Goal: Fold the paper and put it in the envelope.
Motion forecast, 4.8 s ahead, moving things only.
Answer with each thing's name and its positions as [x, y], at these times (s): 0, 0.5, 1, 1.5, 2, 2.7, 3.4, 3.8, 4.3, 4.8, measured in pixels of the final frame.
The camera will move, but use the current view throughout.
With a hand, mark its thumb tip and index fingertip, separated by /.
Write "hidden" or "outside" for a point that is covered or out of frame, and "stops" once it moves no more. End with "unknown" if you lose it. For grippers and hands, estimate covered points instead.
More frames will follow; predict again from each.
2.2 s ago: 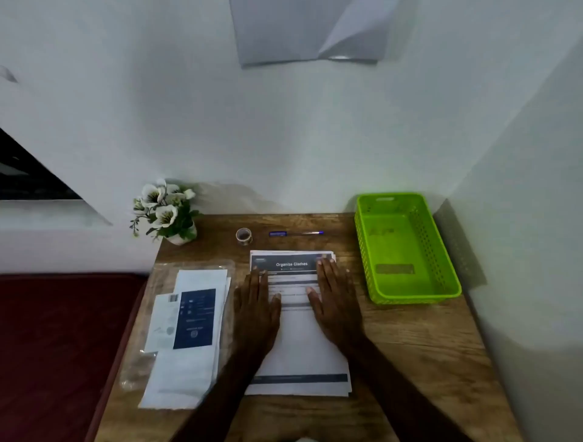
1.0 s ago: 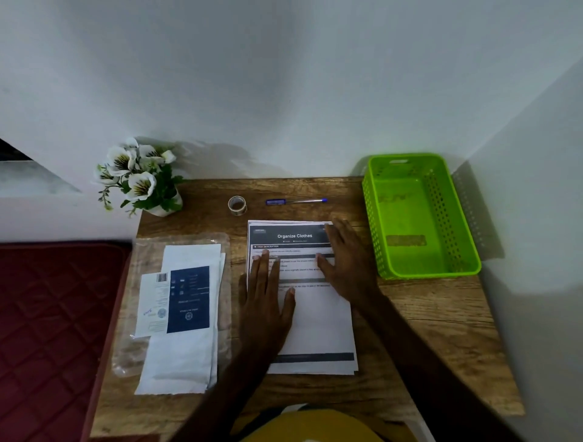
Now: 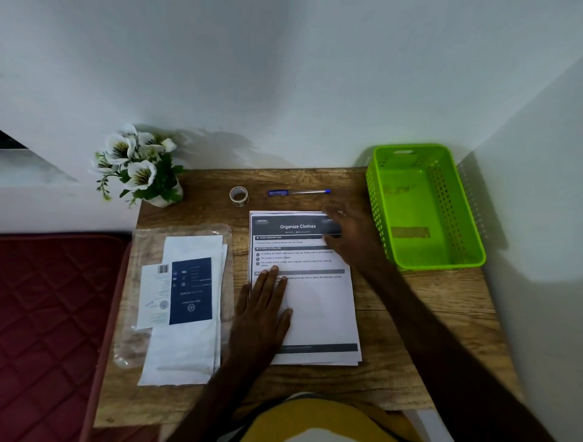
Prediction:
printed paper sheet: [304, 286] [304, 292] [305, 297] [296, 297] [297, 294] [301, 292] [301, 288] stops
left hand: [288, 309]/[282, 278] [278, 302]/[279, 279] [276, 291]/[285, 263] [274, 282]/[277, 256] [276, 274]/[272, 249] [278, 273]/[268, 244] [277, 266]/[265, 238] [275, 327]/[274, 309] [274, 324]/[274, 306] [273, 325]/[269, 303]
right hand: [324, 238]/[327, 207] [333, 247]/[326, 236] [335, 271]/[329, 256] [318, 277]/[316, 257] [277, 269]/[279, 242] [328, 262]/[336, 236] [324, 261]/[333, 234] [314, 269]/[322, 237] [314, 271]/[320, 240] [316, 261]/[313, 239]

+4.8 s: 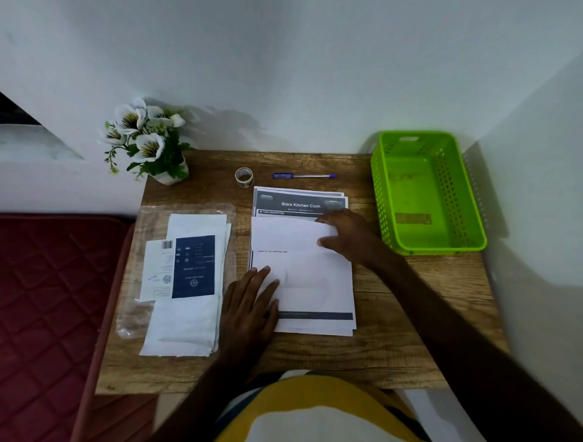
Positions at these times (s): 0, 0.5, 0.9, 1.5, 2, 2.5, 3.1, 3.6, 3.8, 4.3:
printed paper sheet: [302, 268] [300, 262] [298, 266] [299, 260] [300, 264] [301, 263] [300, 263] [299, 260] [295, 242] [296, 256]
left hand: [274, 303]/[271, 280] [275, 300]/[264, 267] [277, 277]/[268, 250] [273, 276]/[266, 249] [275, 276]/[265, 246] [274, 278]/[263, 247] [276, 288]/[263, 257] [278, 287]/[257, 255] [278, 283]/[255, 250] [280, 285]/[268, 253]
right hand: [318, 242]/[317, 222] [328, 248]/[319, 232] [321, 265]/[316, 244] [278, 257]/[280, 230] [321, 255]/[331, 226] [316, 256]/[328, 227] [311, 261]/[321, 230] [322, 245]/[317, 237] [329, 247]/[318, 233] [328, 271]/[310, 250]

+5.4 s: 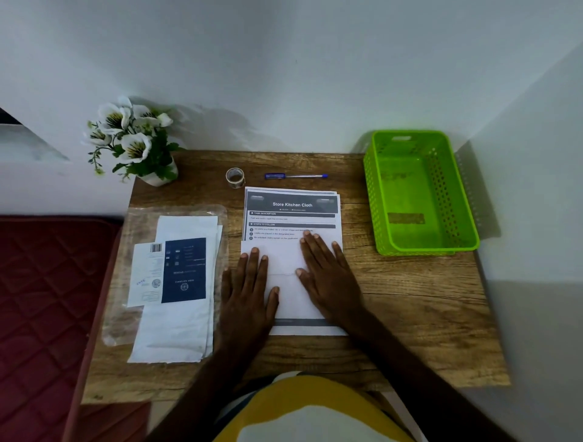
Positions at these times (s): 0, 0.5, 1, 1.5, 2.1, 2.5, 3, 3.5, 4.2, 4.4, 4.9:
printed paper sheet: [289, 258] [292, 258] [283, 261] [275, 263] stops
long white envelope: [177, 304] [177, 304] [177, 304] [177, 304] [175, 304] [167, 306] [137, 321] [210, 287] [226, 268] [224, 260] [216, 254]
left hand: [273, 289]/[261, 257] [273, 290]/[260, 257] [233, 276]/[228, 246] [148, 273]/[144, 247] [144, 271]/[141, 245] [151, 270]/[151, 242] unknown
right hand: [301, 268]/[306, 239] [320, 270]/[328, 239] [296, 281]/[296, 259] [203, 358]/[202, 334] [188, 349]/[194, 343] [171, 342]/[175, 338] [179, 292]/[177, 296] [271, 217]/[263, 228] [290, 274]/[297, 254] [292, 269]/[297, 255] [287, 260]/[291, 252]

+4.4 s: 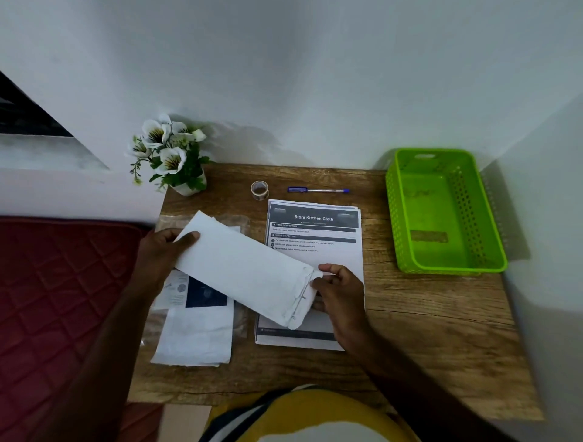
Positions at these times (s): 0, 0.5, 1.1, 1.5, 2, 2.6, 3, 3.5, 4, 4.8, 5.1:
printed paper sheet: [323, 260] [323, 260] [330, 270] [332, 270] [328, 273] [371, 273] [349, 299] [342, 292] [338, 285] [320, 294] [316, 295]
long white envelope: [246, 269] [239, 263] [238, 261] [238, 262] [234, 262] stops
left hand: [198, 232]/[192, 238] [252, 264]/[245, 249] [296, 305]/[269, 265] [297, 304]/[270, 265] [295, 301]/[267, 263] [293, 303]/[260, 264] [291, 301]/[260, 264] [292, 306]/[259, 264] [294, 311]/[259, 264] [292, 312]/[268, 269] [292, 313]/[276, 270]
right hand: [312, 281]/[318, 268] [307, 273]/[311, 265] [332, 281]/[360, 257] [337, 284]/[353, 251] [339, 271]/[350, 270] [428, 268]/[421, 262] [395, 287]/[389, 285] [385, 280]/[379, 279] [384, 280]/[384, 271] [359, 297]/[356, 298] [351, 295]/[346, 298]

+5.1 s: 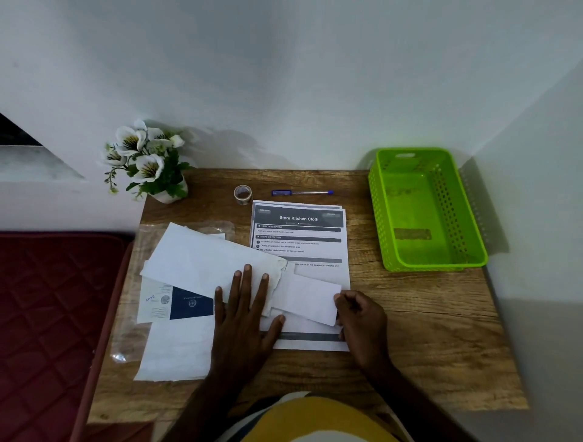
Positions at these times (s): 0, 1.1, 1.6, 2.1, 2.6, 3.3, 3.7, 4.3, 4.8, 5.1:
printed paper sheet: [303, 298] [283, 291] hidden hidden hidden hidden hidden hidden hidden hidden
long white envelope: [215, 269] [209, 268] [208, 267] [210, 267] [225, 270] [231, 271] stops
left hand: [281, 318]/[262, 275] [274, 306]/[247, 263] [275, 303]/[249, 262] [276, 308]/[256, 269] [285, 310]/[275, 278] [286, 306]/[286, 288] [286, 310]/[288, 292] [286, 310]/[287, 291] [293, 266]/[283, 245] [303, 262]/[290, 252]
right hand: [339, 297]/[334, 300] [301, 284]/[296, 288] [269, 277]/[267, 283] [289, 278]/[292, 285] [286, 280]/[291, 288] [291, 280]/[290, 272] [291, 275]/[294, 249] [291, 280]/[297, 251] [288, 283]/[304, 249] [289, 284]/[310, 247]

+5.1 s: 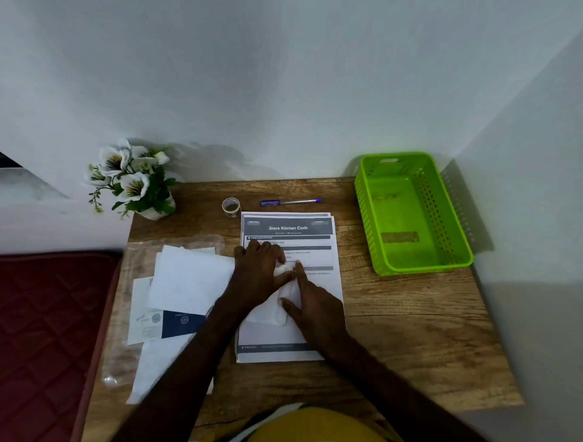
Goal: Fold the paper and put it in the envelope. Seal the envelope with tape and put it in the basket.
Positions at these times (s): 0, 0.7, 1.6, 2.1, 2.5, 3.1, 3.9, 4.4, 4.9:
long white envelope: [222, 284] [229, 279] [281, 295] [289, 302] stops
small tape roll: [231, 207] [231, 207] [231, 207] [231, 207] [231, 207] [231, 207] [260, 228] [274, 246] [272, 259]
left hand: [294, 271]/[281, 262] [286, 250]/[287, 253] [267, 213]/[269, 221] [258, 238]/[256, 245] [260, 242]/[251, 241] [236, 218]/[226, 212] [254, 234]/[258, 229] [264, 252]/[272, 248] [267, 261]/[269, 262]
right hand: [281, 295]/[300, 256] [285, 260]/[282, 275] [321, 224]/[318, 239] [309, 238]/[311, 234] [300, 259]/[296, 244] [303, 260]/[297, 244] [296, 249]/[294, 236] [284, 250]/[284, 237] [285, 262]/[284, 260]

